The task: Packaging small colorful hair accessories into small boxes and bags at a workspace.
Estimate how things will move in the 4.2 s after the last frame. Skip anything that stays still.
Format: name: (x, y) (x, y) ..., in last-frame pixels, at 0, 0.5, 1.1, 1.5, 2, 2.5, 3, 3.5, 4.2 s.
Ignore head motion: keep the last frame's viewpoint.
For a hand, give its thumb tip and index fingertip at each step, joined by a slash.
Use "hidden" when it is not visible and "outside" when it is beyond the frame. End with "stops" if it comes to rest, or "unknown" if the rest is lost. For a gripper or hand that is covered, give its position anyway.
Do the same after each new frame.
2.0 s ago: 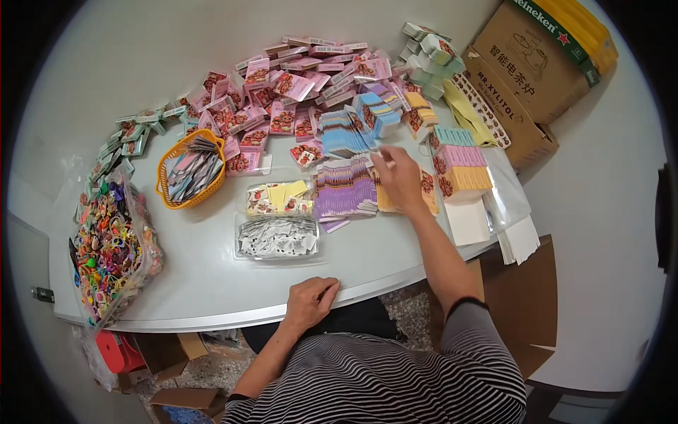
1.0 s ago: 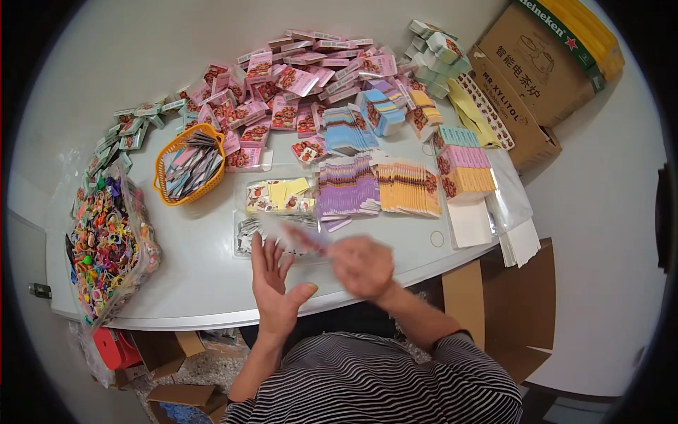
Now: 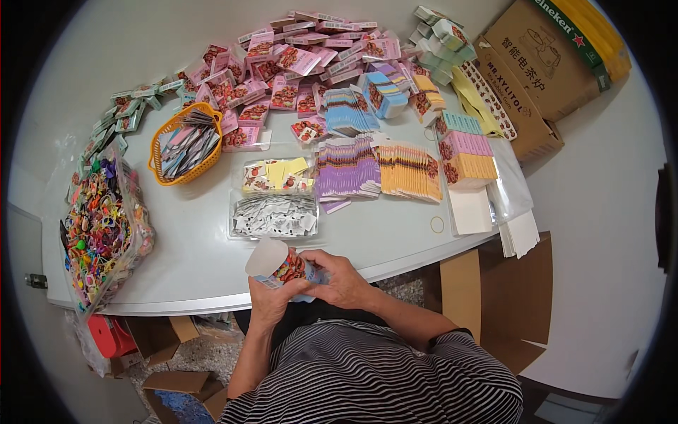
small blue cartoon box: (288, 271) (285, 272) (295, 274) (294, 272) (296, 274) (293, 276) (299, 275) (303, 297) (318, 314)
left hand: (305, 282)/(287, 251) (282, 281)/(283, 268) (294, 290)/(285, 271) (287, 283)/(270, 261) (288, 282)/(255, 255) (289, 288)/(256, 258) (292, 289)/(266, 256) (291, 303)/(279, 272) (295, 305)/(291, 289)
right hand: (300, 291)/(297, 257) (299, 277)/(295, 265) (306, 265)/(304, 270) (305, 263)/(304, 267) (304, 267)/(302, 267) (301, 273)/(298, 256) (309, 273)/(310, 243) (308, 289)/(302, 263) (325, 297)/(320, 283)

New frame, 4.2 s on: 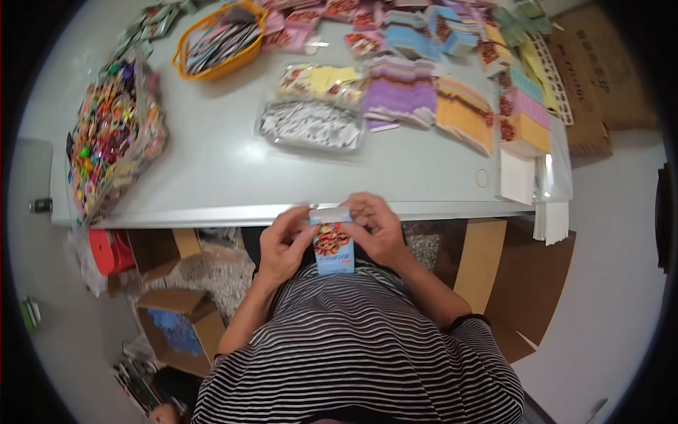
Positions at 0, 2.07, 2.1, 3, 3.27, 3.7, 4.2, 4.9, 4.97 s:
small blue cartoon box: (334, 245) (325, 261) (324, 258) (284, 204) (287, 201) (282, 197) (275, 193) (245, 168) (239, 164)
left hand: (310, 230)/(308, 212) (310, 257)/(312, 244) (309, 255)/(310, 243) (279, 215)/(280, 199) (284, 217)/(273, 192) (281, 212)/(268, 189) (270, 208)/(261, 189) (244, 191)/(231, 174) (241, 186)/(225, 170)
right hand: (345, 227)/(342, 209) (333, 257)/(322, 247) (332, 256)/(321, 245) (307, 219)/(304, 193) (308, 210)/(301, 194) (305, 205)/(302, 184) (285, 189)/(285, 159) (201, 58)/(202, 45) (189, 45)/(190, 34)

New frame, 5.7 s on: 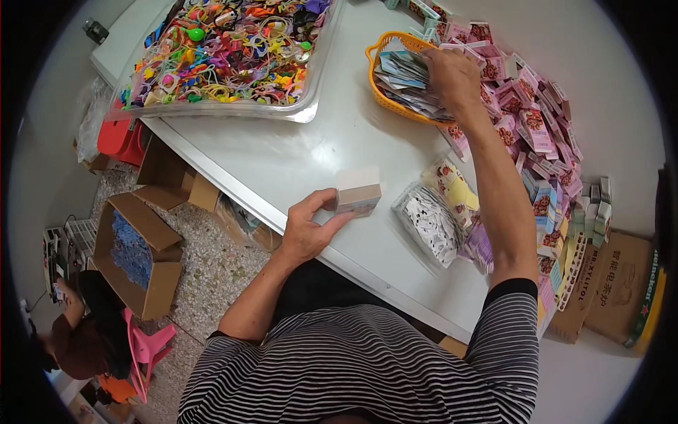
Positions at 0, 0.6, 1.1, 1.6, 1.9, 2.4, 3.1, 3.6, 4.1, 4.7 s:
small blue cartoon box: (357, 198) (353, 190) (359, 199) (348, 208) (354, 193) (356, 192) (359, 192) (359, 195) (358, 202) (366, 197)
card with yellow cartoon figure: hidden (434, 122) (394, 202) (366, 192) (354, 188) (358, 183) (362, 183) (362, 186) hidden hidden
yellow-backed sticker: hidden hidden hidden hidden hidden hidden hidden (435, 172) (368, 196) hidden
right hand: (427, 58)/(432, 57) (464, 127)/(456, 132) (422, 204)/(428, 197) (378, 204)/(371, 199) (403, 153)/(397, 134) (459, 174)/(461, 162) (449, 171)/(450, 164) (446, 170)/(444, 156) (385, 196)/(380, 186) (249, 71)/(257, 61)

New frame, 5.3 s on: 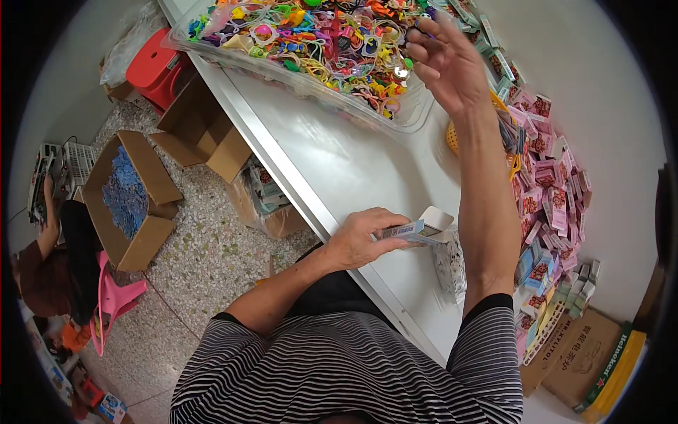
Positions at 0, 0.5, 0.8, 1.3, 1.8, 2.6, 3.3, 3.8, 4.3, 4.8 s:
small blue cartoon box: (413, 230) (410, 228) (416, 227) (409, 226) (413, 220) (410, 221) (401, 226) (392, 221) (404, 223) (404, 220)
thin red plastic accessory: hidden hidden hidden hidden (471, 176) (408, 214) hidden hidden hidden hidden
small shiny hair accessory: hidden hidden hidden hidden hidden (461, 221) (418, 222) hidden hidden hidden
cartoon sticker strip: hidden hidden hidden hidden hidden hidden hidden hidden (481, 225) (469, 216)
left hand: (402, 245)/(407, 221) (402, 244)/(407, 220) (402, 242)/(406, 218) (401, 240)/(405, 216) (395, 234)/(397, 209) (390, 233)/(393, 209) (391, 236)/(397, 213) (386, 234)/(391, 213) stops
right hand: (433, 21)/(411, 26) (354, 73)/(364, 72) (365, 53)/(370, 54) (332, 39)/(341, 37) (461, 178)/(453, 174) (444, 230)/(445, 216) (423, 226)/(421, 215) (414, 235)/(415, 229) (488, 252)/(489, 240) (472, 226)/(475, 214)

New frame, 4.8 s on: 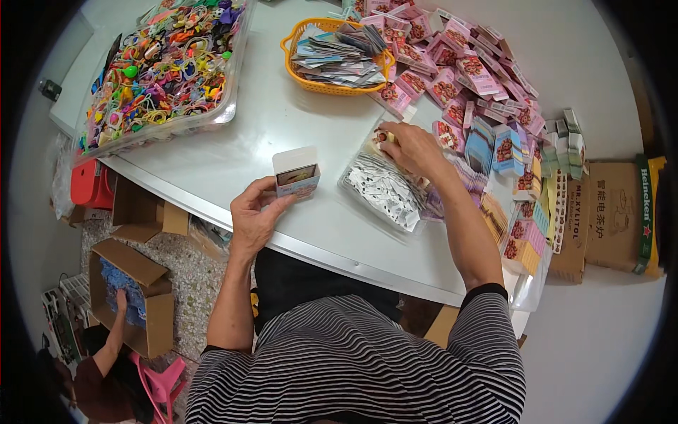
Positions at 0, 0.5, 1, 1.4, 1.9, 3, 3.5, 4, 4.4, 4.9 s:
small blue cartoon box: (297, 179) (299, 180) (302, 182) (303, 184) (307, 198) (283, 166) (283, 166) (281, 162) (302, 161) (299, 188)
thin red plastic accessory: hidden hidden (299, 188) (297, 191) (299, 202) hidden hidden hidden hidden hidden
small shiny hair accessory: hidden hidden (312, 182) (311, 187) (315, 196) hidden hidden hidden hidden hidden
cartoon sticker strip: (381, 138) (395, 130) (391, 130) (413, 117) (434, 123) (394, 142) (365, 160) (418, 140) (406, 142) (336, 180)
small red cartoon sticker: hidden hidden (374, 139) (388, 127) (417, 133) (378, 171) stops
left hand: (291, 200)/(283, 178) (291, 202)/(285, 181) (292, 202)/(287, 182) (292, 203)/(287, 184) (288, 213)/(287, 190) (272, 202)/(242, 176) (337, 207)/(337, 204) (305, 166)/(268, 146) (310, 172)/(277, 147) (303, 203)/(292, 181)
right hand: (388, 145)/(387, 132) (406, 136)/(406, 133) (403, 135)/(402, 131) (425, 126)/(420, 118) (443, 132)/(439, 124) (402, 147)/(398, 143) (371, 167)/(370, 163) (431, 148)/(430, 142) (417, 150)/(417, 145) (362, 181)/(357, 172)

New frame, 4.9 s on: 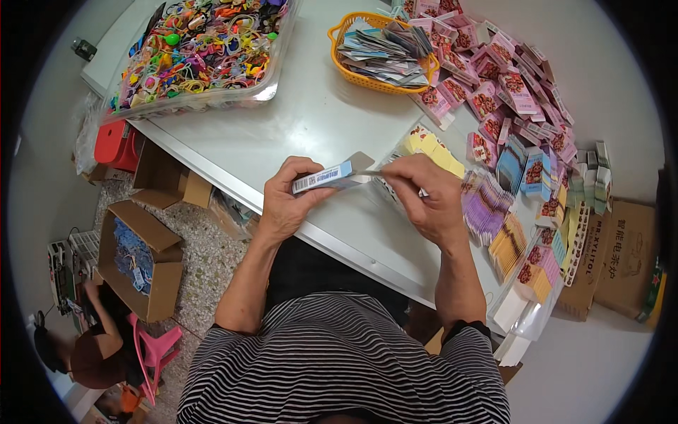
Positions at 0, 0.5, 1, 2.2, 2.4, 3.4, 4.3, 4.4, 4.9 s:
small blue cartoon box: (328, 177) (328, 192) (319, 183) (339, 185) (343, 190) (335, 199) (319, 196) stops
cartoon sticker strip: (368, 174) (357, 194) hidden hidden hidden hidden hidden hidden hidden
small white sachet: hidden hidden hidden (421, 176) (371, 177) hidden hidden hidden hidden
left hand: (331, 192)/(323, 169) (333, 207)/(324, 182) (323, 196)/(316, 179) (337, 201)/(332, 179) (336, 207)/(334, 185) (323, 209)/(327, 189) (307, 199)/(317, 185) (305, 195)/(313, 182) (307, 195)/(315, 179)
right hand: (394, 179)/(390, 170) (378, 200)/(366, 187) (414, 197)/(413, 182) (438, 188)/(433, 182) (394, 187)/(391, 180) (358, 207)/(350, 191) (334, 201)/(329, 189) (333, 208)/(328, 197) (334, 204)/(330, 189)

